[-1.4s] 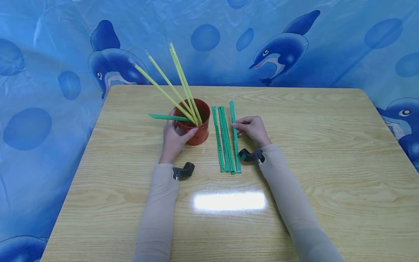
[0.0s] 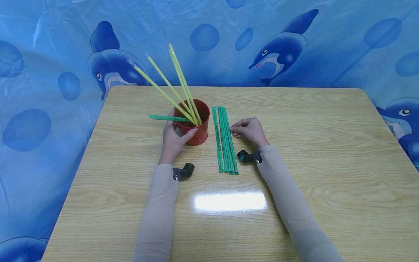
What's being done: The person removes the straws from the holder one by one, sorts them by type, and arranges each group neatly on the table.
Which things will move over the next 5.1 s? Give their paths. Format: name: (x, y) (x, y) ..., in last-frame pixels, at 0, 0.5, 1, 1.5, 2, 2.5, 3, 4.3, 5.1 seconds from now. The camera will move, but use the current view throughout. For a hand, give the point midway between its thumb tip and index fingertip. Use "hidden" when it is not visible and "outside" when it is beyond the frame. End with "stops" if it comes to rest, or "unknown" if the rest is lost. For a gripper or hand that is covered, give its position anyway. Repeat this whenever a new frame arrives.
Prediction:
green wrapped straw: (174, 118) (174, 118) (174, 118) (174, 118) (174, 118) (173, 119) (176, 123) (188, 107) (200, 103)
right hand: (234, 128) (235, 123) (222, 116) (206, 117) (187, 118) (179, 117) (178, 122) (190, 110) (200, 107)

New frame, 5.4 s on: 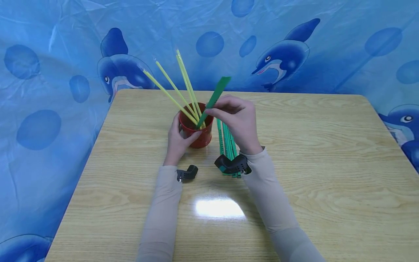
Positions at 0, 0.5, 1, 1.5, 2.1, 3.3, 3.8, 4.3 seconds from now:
green wrapped straw: (211, 104) (226, 102) (240, 100) (252, 105) (250, 120) (238, 145) stops
right hand: (211, 107) (225, 105) (241, 102) (253, 107) (252, 120) (232, 115) (202, 92) (195, 95)

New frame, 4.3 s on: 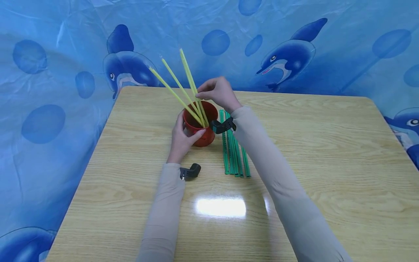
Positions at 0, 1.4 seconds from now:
yellow wrapped straw: (195, 89) (243, 68)
right hand: (200, 93) (245, 65)

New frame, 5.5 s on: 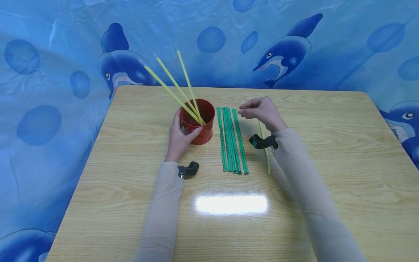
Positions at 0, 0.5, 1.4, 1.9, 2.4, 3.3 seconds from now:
yellow wrapped straw: (191, 87) (191, 87) (190, 88) (191, 88) (205, 80) (234, 67)
right hand: (243, 109) (220, 98) (194, 92) (195, 92) (208, 84) (237, 64)

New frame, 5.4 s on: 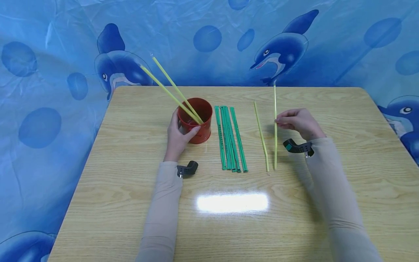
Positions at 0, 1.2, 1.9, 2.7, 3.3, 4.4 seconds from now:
yellow wrapped straw: (276, 126) (265, 135) stops
yellow wrapped straw: (177, 89) (177, 89) (177, 89) (176, 89) (178, 89) (210, 73)
right hand: (279, 119) (269, 118) (219, 97) (184, 94) (184, 97) (210, 75)

